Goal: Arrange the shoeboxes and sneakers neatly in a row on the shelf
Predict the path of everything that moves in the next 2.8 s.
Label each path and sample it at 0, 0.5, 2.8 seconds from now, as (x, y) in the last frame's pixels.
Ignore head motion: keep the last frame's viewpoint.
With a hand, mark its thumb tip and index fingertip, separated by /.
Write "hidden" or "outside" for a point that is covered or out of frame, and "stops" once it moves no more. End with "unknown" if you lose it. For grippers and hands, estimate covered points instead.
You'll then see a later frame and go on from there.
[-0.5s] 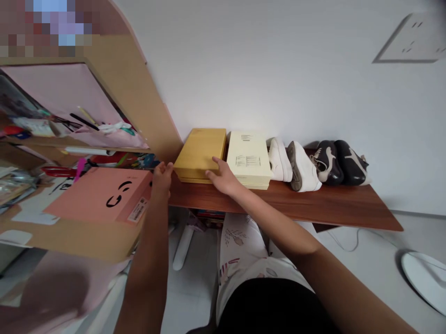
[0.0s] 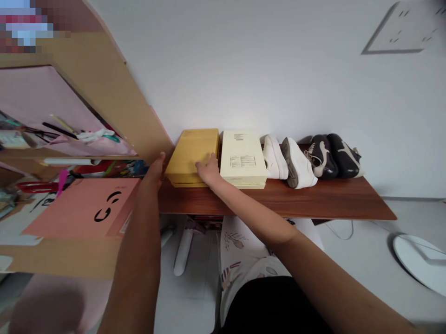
right hand: (195, 163)/(212, 153) (202, 166)/(216, 164) (203, 165)/(206, 155)

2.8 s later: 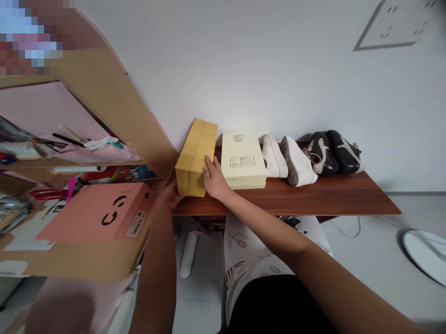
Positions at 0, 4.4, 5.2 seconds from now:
left hand: (180, 180)/(183, 177) (221, 173)/(218, 170) (222, 168)/(218, 166)
right hand: (203, 166)/(206, 157) (265, 168)/(256, 167) (257, 166)/(253, 164)

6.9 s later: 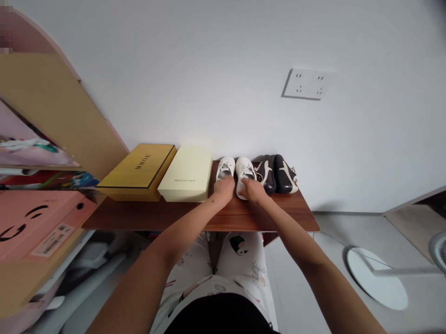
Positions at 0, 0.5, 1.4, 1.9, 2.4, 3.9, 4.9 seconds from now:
left hand: (231, 189)/(229, 181) (229, 185)/(228, 183) (273, 191)/(265, 183) (274, 188)/(275, 181) unknown
right hand: (239, 194)/(243, 187) (236, 193)/(239, 186) (282, 187)/(286, 182) (288, 193)/(289, 186) (285, 192)/(285, 185) (190, 188)/(193, 194) (173, 209)/(172, 208)

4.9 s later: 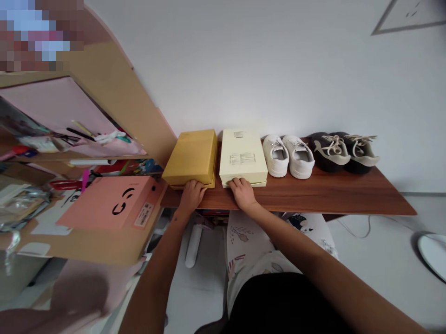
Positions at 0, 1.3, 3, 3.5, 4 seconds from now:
white sneaker: (298, 156) (301, 154) (308, 160) stops
black sneaker with cream laces: (357, 153) (357, 153) (362, 146) (357, 146) (357, 146)
left hand: (205, 190)/(203, 190) (291, 178)/(292, 167) unknown
right hand: (232, 189)/(230, 188) (298, 170)/(305, 160) (378, 154)/(380, 155) (381, 180)/(385, 175) (288, 210)/(285, 208)

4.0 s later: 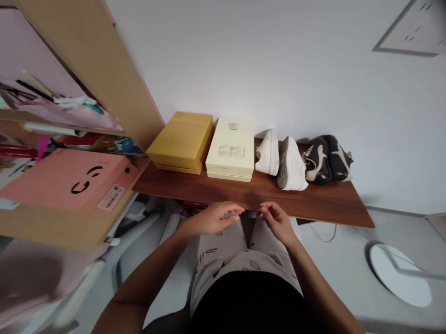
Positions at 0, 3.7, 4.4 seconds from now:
left hand: (239, 219)/(245, 215) (160, 152)/(165, 156) (151, 148)/(151, 148)
right hand: (263, 211)/(261, 209) (182, 145)/(186, 136) (181, 153)/(195, 154)

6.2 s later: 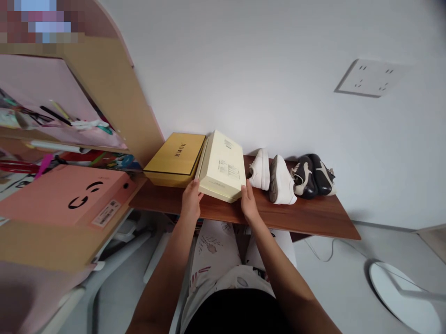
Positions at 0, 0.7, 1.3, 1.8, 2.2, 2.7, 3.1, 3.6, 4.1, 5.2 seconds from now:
cream shoebox: (222, 166) (228, 166) (235, 166) (226, 166) stops
white sneaker: (282, 181) (282, 181) (282, 181) (282, 181) (282, 181) (282, 181) (283, 179) (286, 175) (279, 171) (279, 174)
left hand: (197, 180)/(199, 179) (209, 172)/(212, 167) (213, 177)/(214, 180) (212, 173)/(209, 171) (210, 171)/(206, 168) (232, 183)/(225, 170) (268, 188)/(254, 174) (271, 189)/(270, 178) (262, 189)/(269, 181) (313, 198)/(307, 190)
right hand: (244, 187)/(244, 180) (237, 170)/(241, 160) (249, 171)/(250, 166) (241, 176)/(237, 175) (239, 176)/(245, 171) (272, 191)/(271, 185) (282, 198)/(289, 193) (281, 196)/(286, 187) (276, 190)/(277, 181) (320, 190)/(327, 186)

